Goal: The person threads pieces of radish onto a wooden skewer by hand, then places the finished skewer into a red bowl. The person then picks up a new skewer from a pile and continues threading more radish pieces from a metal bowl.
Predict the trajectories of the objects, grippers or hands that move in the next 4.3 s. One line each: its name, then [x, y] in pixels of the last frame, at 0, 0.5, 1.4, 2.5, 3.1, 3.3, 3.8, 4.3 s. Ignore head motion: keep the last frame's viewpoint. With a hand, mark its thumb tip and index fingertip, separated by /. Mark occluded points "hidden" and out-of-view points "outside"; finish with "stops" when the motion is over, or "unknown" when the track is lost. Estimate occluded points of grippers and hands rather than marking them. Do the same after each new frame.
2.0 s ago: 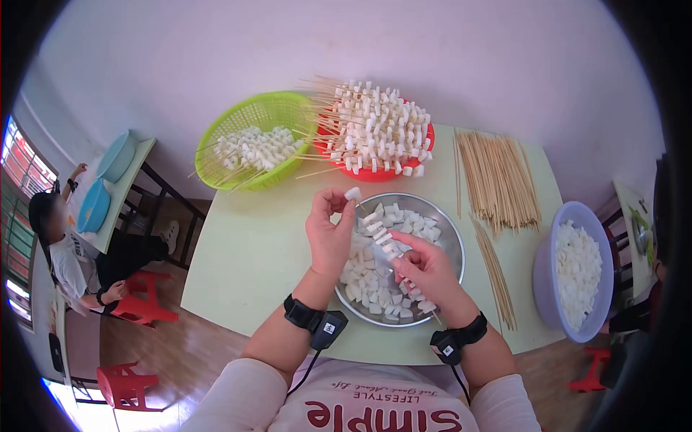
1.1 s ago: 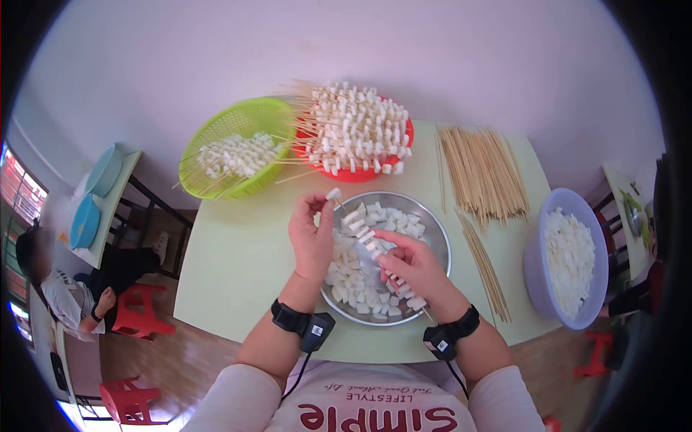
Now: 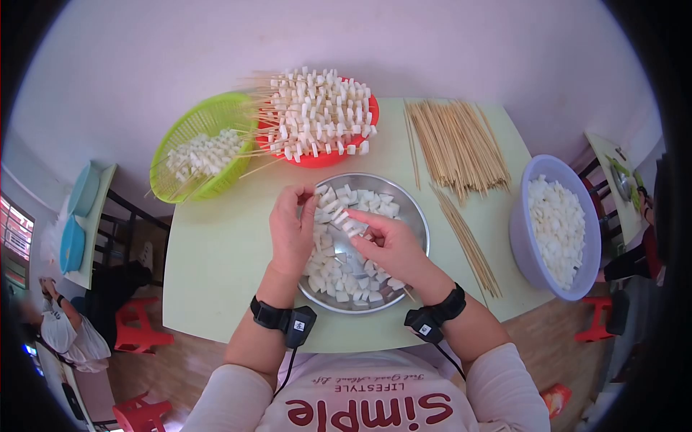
white radish piece: hidden hidden [291, 197] [299, 184] [300, 184] [299, 184] [303, 186] [308, 186]
left hand: [313, 200]/[309, 192] [308, 200]/[306, 193] [304, 197]/[299, 185] [298, 192]/[290, 186] [299, 192]/[291, 185] [298, 193]/[290, 185] [299, 195]/[293, 187] [303, 198]/[299, 189]

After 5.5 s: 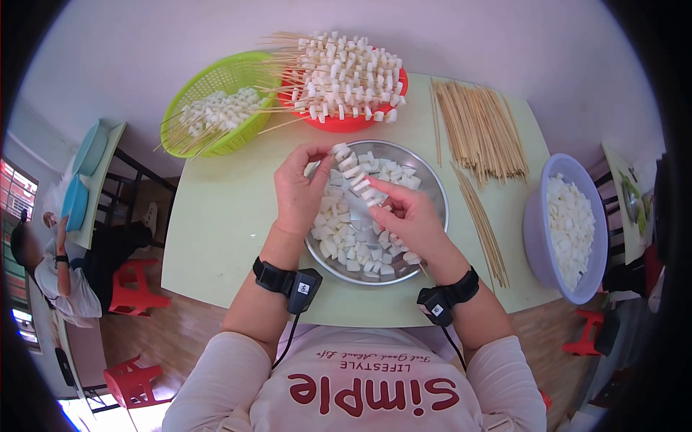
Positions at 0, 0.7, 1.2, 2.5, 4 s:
wooden skewer loaded with radish: [379, 208] [381, 209] [382, 212] [378, 214] [444, 156]
white radish piece: hidden hidden [321, 143] [323, 144] [491, 115]
left hand: [329, 160]/[324, 148] [329, 161]/[325, 154] [313, 153]/[309, 146] [315, 152]/[312, 146] [394, 218]/[388, 219]
right hand: [371, 212]/[366, 180] [374, 210]/[366, 188] [375, 210]/[365, 188] [370, 212]/[362, 187] [436, 162]/[433, 144]

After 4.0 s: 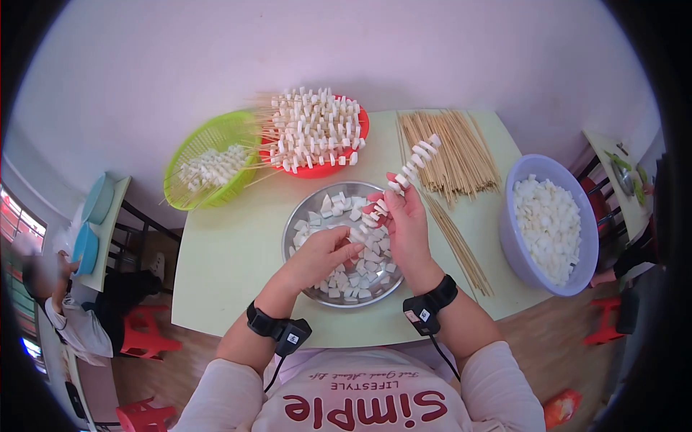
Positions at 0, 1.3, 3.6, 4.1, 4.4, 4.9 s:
wooden skewer loaded with radish: [397, 186] [291, 81] hidden hidden hidden hidden
left hand: [360, 246]/[357, 249] [248, 86]/[247, 90] [348, 240]/[345, 233] [354, 256]/[353, 243] [354, 260]/[352, 249] [357, 273]/[355, 262]

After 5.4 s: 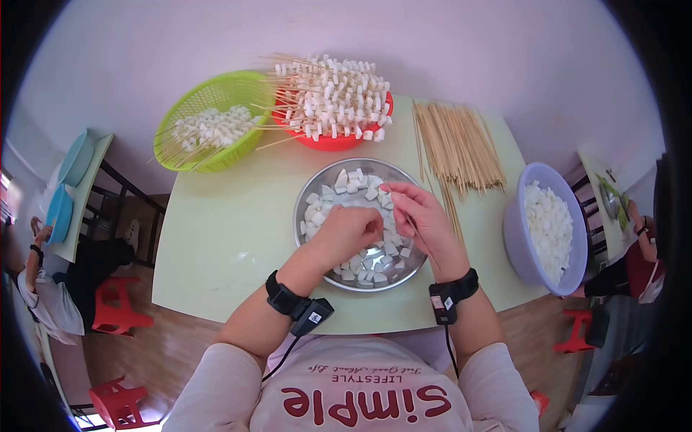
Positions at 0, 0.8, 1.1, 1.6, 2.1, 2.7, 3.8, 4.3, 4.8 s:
bare wooden skewer: [411, 219] [416, 219] [415, 216] [411, 218] [396, 220] [389, 218] [399, 218] [394, 230] [391, 226]
white radish piece: hidden hidden hidden [366, 196] [353, 177] [351, 174] hidden hidden hidden
left hand: [374, 242]/[374, 235] [375, 233]/[375, 205] [364, 242]/[365, 221] [368, 206]/[371, 197] [352, 182]/[352, 177] [348, 182]/[344, 174] [334, 164]/[327, 148] [263, 72]/[263, 67] [268, 69]/[265, 71]
right hand: [395, 195]/[384, 189] [406, 193]/[399, 178] [406, 195]/[401, 175] [402, 197]/[397, 179] [387, 214]/[377, 195] [383, 219]/[373, 199] [387, 214]/[378, 193] [380, 220]/[373, 194] [379, 220]/[374, 196]

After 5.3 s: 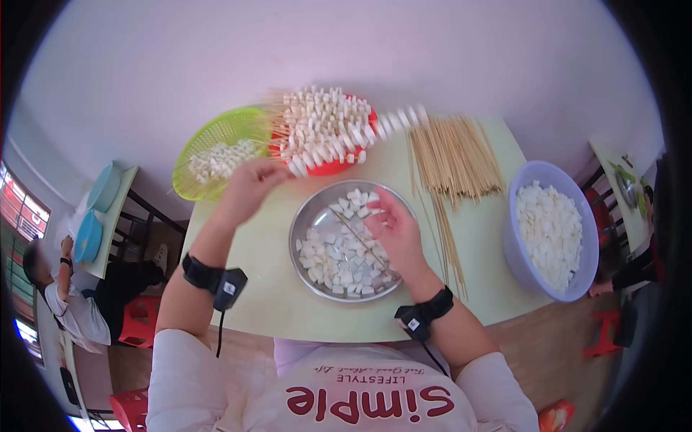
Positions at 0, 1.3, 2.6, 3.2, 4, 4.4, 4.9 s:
wooden skewer loaded with radish: [351, 143] [413, 206] [307, 88] [311, 89] hidden hidden hidden
bare wooden skewer: [362, 242] [362, 242] [362, 242] [362, 242] [369, 241] [373, 233] [369, 234]
left hand: [281, 173]/[284, 175] [342, 231]/[342, 224] [261, 85]/[260, 87] [252, 87]/[250, 81] [341, 240]/[335, 230] [338, 210]/[335, 208] [328, 206]/[330, 195]
right hand: [368, 221]/[372, 195] [408, 198]/[410, 196] [367, 229]/[375, 199] [362, 235]/[365, 209] [371, 241]/[374, 237] [371, 233]/[363, 218] [365, 233]/[358, 214]

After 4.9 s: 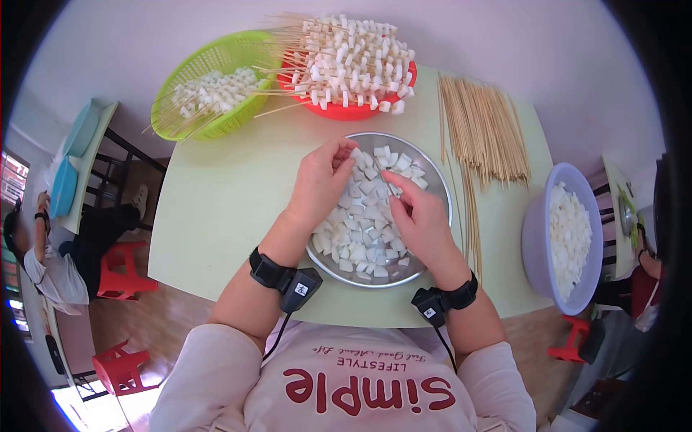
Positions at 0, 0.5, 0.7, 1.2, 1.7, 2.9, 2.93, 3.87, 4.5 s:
bare wooden skewer: [401, 207] [394, 207] [394, 207] [396, 209] [399, 210] [368, 170] [370, 171] [395, 181] [415, 169]
white radish piece: [355, 153] [352, 150] [351, 149] [357, 155] [364, 161] [364, 166] [368, 169] [397, 189] hidden
left hand: [348, 161]/[352, 147] [348, 160]/[349, 147] [347, 157]/[348, 144] [352, 164]/[353, 152] [361, 167]/[361, 157] [363, 170]/[361, 160] [367, 177]/[365, 167] [352, 190]/[353, 178] [387, 221]/[394, 205]
right hand: [393, 203]/[387, 178] [387, 209]/[382, 188] [388, 208]/[383, 188] [390, 207]/[384, 188] [391, 204]/[382, 183] [390, 200]/[392, 205] [390, 201]/[392, 206] [392, 192]/[388, 191] [407, 179]/[402, 185]

